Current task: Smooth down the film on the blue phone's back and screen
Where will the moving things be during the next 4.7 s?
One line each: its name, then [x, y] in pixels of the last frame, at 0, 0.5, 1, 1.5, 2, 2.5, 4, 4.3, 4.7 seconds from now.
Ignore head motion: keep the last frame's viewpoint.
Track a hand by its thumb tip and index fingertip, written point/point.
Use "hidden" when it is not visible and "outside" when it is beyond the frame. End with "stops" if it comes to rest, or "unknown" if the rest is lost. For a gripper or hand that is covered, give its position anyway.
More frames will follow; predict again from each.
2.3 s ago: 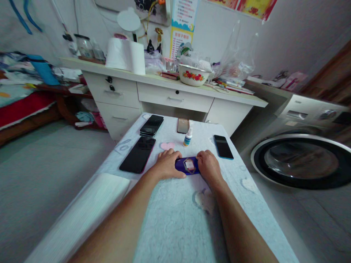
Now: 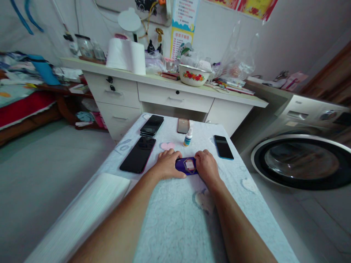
right hand: [198, 157]/[195, 158] [198, 157]/[195, 159] [198, 157]/[196, 158] [199, 157]/[197, 158] [194, 159]/[191, 159] [200, 157]/[198, 158] [188, 159]/[185, 160] [190, 158]/[188, 159] [194, 157]/[192, 158]

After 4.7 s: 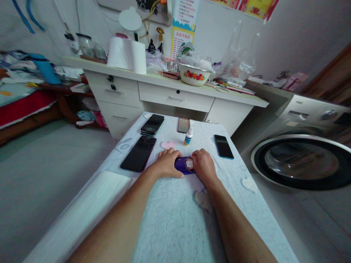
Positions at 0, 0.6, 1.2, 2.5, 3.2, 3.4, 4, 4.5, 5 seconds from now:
right hand: [195, 156]/[192, 158] [192, 156]/[189, 158] [189, 156]/[187, 158] [189, 157]/[187, 158] [188, 158]/[185, 159] [189, 157]/[186, 158] [196, 154]/[193, 156] [190, 156]/[188, 157] [188, 157]/[185, 158]

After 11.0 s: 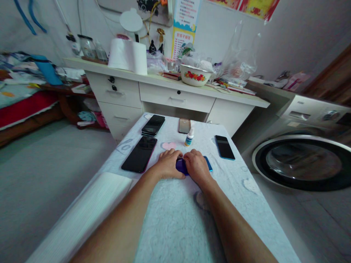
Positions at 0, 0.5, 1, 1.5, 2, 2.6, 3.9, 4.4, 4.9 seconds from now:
left hand: [183, 178]/[182, 159] [183, 178]/[182, 156] [183, 178]/[183, 155] [182, 177]/[183, 151] [182, 178]/[182, 149] [181, 179]/[182, 148] [178, 179]/[175, 160] stops
right hand: [186, 157]/[184, 159] [184, 157]/[182, 159] [186, 156]/[184, 158] [179, 159]/[177, 160] [179, 162]/[174, 163] [178, 160]/[174, 160] [180, 163]/[173, 163] [179, 161]/[173, 160] [180, 159]/[175, 158]

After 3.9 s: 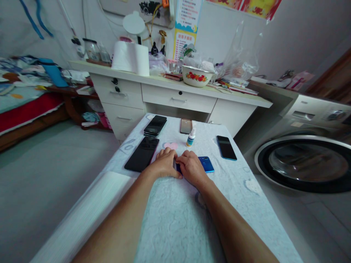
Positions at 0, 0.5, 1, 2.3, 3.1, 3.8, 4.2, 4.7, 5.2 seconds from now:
right hand: [181, 163]/[175, 163] [181, 161]/[175, 159] [182, 159]/[176, 158] [185, 172]/[179, 177] [191, 172]/[185, 177] [188, 172]/[182, 176] [201, 172]/[194, 175] [195, 170]/[189, 174] [189, 166]/[183, 167]

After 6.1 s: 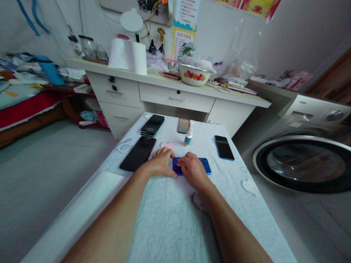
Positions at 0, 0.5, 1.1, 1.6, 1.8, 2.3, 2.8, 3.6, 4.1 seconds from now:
right hand: [182, 165]/[177, 164] [183, 163]/[178, 163] [180, 168]/[175, 168] [181, 165]/[176, 165] [181, 165]/[177, 164] [183, 163]/[179, 162] [179, 165]/[174, 165] [185, 158]/[182, 158] [177, 164]/[173, 165]

